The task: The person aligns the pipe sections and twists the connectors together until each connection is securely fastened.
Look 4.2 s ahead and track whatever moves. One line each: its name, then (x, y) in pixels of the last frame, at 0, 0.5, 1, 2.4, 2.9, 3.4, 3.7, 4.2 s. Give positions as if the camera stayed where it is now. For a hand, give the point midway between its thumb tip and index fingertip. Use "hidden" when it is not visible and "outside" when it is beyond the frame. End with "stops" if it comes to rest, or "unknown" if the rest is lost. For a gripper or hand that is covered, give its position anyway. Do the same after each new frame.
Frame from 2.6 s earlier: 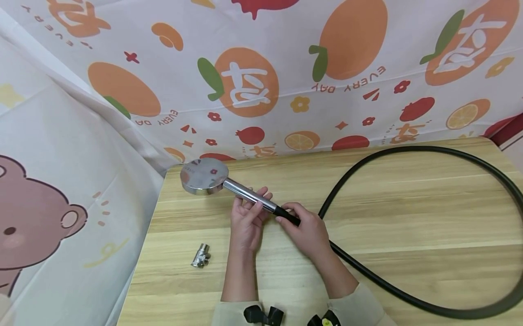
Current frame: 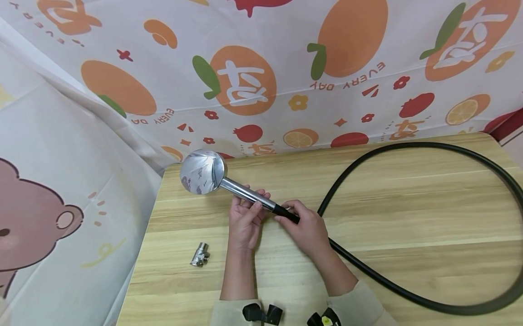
chrome handheld shower head: (219, 180) (218, 180) (218, 180) (218, 187) (220, 197) stops
left hand: (241, 195) (240, 196) (240, 195) (244, 198) (249, 204) (252, 202) stops
right hand: (265, 214) (265, 214) (264, 214) (269, 211) (274, 205) stops

